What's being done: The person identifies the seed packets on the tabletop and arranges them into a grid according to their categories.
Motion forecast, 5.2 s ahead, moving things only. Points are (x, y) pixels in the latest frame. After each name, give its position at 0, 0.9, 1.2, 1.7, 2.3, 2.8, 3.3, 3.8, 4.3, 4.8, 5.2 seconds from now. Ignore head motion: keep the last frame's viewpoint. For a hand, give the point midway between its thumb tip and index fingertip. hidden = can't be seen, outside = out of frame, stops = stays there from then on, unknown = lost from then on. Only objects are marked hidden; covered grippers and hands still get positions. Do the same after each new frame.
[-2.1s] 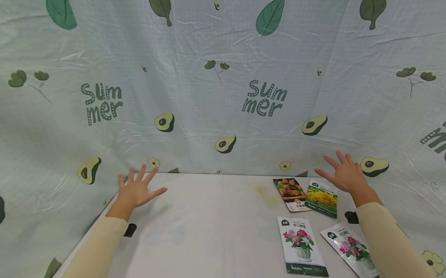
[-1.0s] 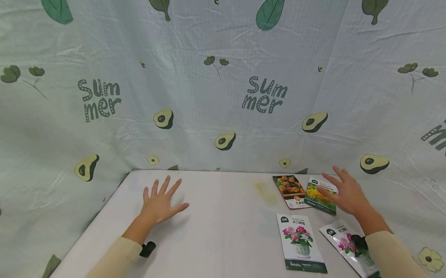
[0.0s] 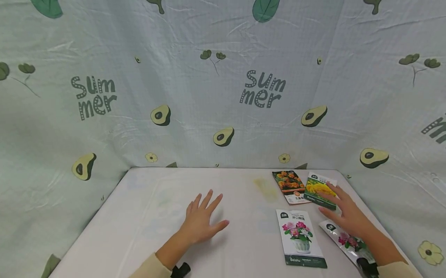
left hand: (222, 208) (265, 230) (277, 236) (290, 239) (299, 240) (307, 242) (308, 241) (309, 241) (308, 242) stops
right hand: (315, 201) (325, 219) (329, 223) (331, 229) (332, 237) stops

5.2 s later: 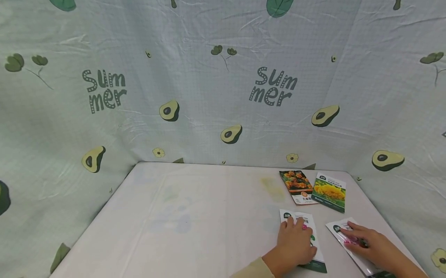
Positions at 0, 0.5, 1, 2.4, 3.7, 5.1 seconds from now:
white seed packet with pink flowers: (302, 240) (298, 240) (292, 239) (265, 239) (243, 238) (226, 236)
left hand: (311, 243) (307, 241) (303, 242) (276, 240) (252, 239) (236, 237)

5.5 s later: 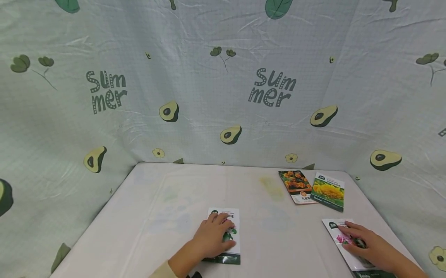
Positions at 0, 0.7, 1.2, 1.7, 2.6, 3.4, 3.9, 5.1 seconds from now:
white seed packet with pink flowers: (222, 235) (217, 233) (215, 232) (215, 232) (214, 231) (213, 233) hidden (212, 233)

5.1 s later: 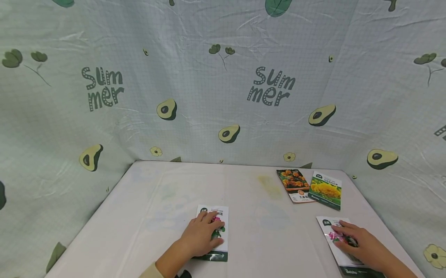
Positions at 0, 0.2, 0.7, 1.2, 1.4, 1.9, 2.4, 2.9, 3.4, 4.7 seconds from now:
white seed packet with pink flowers: (343, 246) (342, 246) (340, 246) (338, 245) (337, 245) (335, 246) (331, 244) (326, 244) (322, 243) (312, 241)
right hand: (328, 235) (327, 235) (325, 236) (323, 235) (322, 235) (320, 235) (316, 234) (310, 234) (306, 233) (294, 231)

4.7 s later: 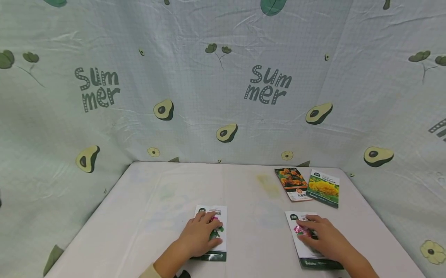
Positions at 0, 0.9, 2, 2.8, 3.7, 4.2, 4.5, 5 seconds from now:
white seed packet with pink flowers: (311, 239) (300, 238) (290, 235) (281, 234) (272, 232) (269, 232) (267, 233) (264, 233)
right hand: (293, 230) (283, 229) (273, 227) (265, 226) (256, 225) (253, 225) (251, 225) (248, 225)

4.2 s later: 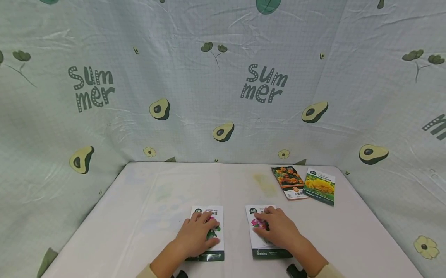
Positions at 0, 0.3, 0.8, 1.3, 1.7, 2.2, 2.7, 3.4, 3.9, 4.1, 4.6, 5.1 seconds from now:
white seed packet with pink flowers: (266, 231) (264, 231) (261, 231) (259, 232) (259, 232) (258, 231) stops
right hand: (251, 223) (248, 224) (245, 224) (243, 224) (243, 223) (241, 224) (240, 223) (237, 223) (237, 222) (238, 221) (245, 210) (256, 193)

